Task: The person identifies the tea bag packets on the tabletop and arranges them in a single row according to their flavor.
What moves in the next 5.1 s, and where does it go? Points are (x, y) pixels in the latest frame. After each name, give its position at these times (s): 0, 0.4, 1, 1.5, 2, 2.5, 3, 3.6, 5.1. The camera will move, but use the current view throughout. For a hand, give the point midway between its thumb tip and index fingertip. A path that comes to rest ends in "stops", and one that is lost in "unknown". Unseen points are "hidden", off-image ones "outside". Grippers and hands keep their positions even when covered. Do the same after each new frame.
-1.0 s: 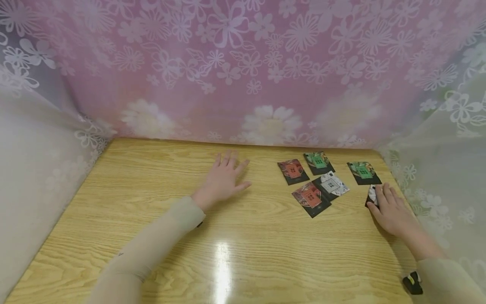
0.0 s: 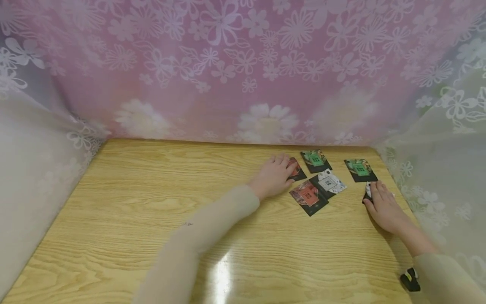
red tea bag packet: (291, 170) (290, 169) (279, 172) (263, 174) (243, 177) (219, 175) (193, 174) (177, 173) (166, 168)
left hand: (300, 171) (302, 172) (289, 175) (273, 177) (254, 179) (229, 177) (204, 177) (185, 175) (177, 169)

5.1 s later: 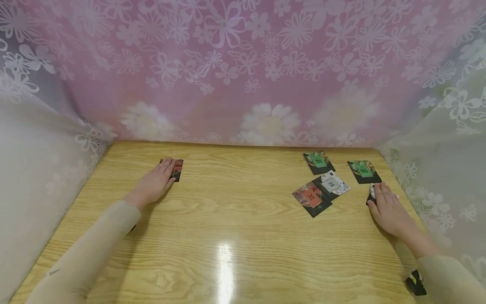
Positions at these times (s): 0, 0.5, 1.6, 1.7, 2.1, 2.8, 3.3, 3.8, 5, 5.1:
red tea bag packet: (170, 170) (161, 170) (151, 171) stops

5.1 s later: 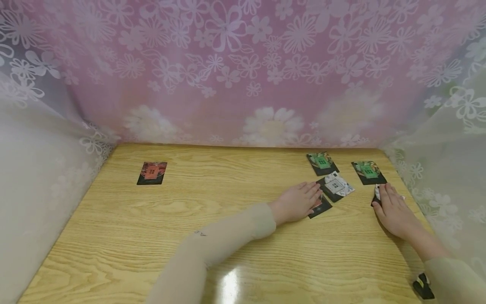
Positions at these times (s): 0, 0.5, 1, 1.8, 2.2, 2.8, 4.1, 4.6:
red tea bag packet: (313, 201) (301, 200) (280, 192) (230, 181) (220, 181) (205, 182) (190, 178) (192, 176)

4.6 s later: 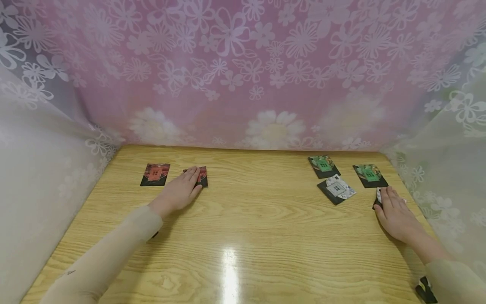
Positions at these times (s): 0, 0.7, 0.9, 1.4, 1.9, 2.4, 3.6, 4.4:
left hand: (206, 177) (207, 177) (205, 177) (202, 176) (202, 176) (202, 175) (272, 178) (319, 191)

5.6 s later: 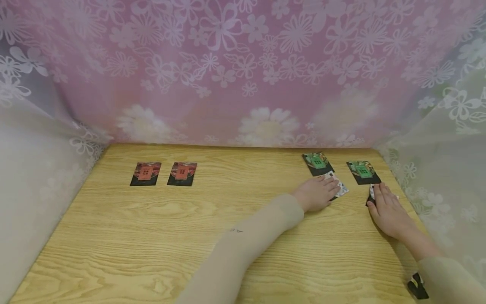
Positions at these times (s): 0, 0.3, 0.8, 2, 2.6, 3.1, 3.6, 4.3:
white tea bag packet: (330, 187) (325, 187) (321, 188) (280, 184) (252, 175) (237, 174) (225, 175) (222, 175)
left hand: (342, 194) (337, 195) (329, 192) (291, 189) (263, 180) (249, 178) (239, 177) (234, 177)

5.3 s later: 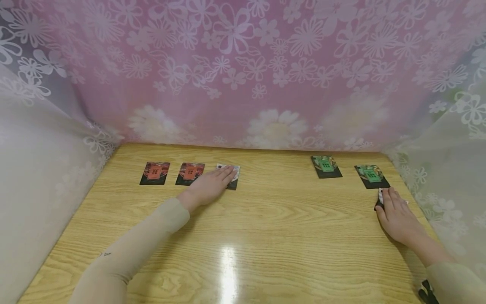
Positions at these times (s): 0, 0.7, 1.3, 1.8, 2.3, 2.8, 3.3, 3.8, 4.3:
white tea bag packet: (390, 202) (390, 202) (388, 203) (375, 205) (355, 203) (326, 199) (297, 188) (273, 180) (261, 177)
right hand: (384, 196) (385, 195) (382, 197) (368, 200) (348, 198) (319, 195) (291, 185) (269, 177) (257, 172)

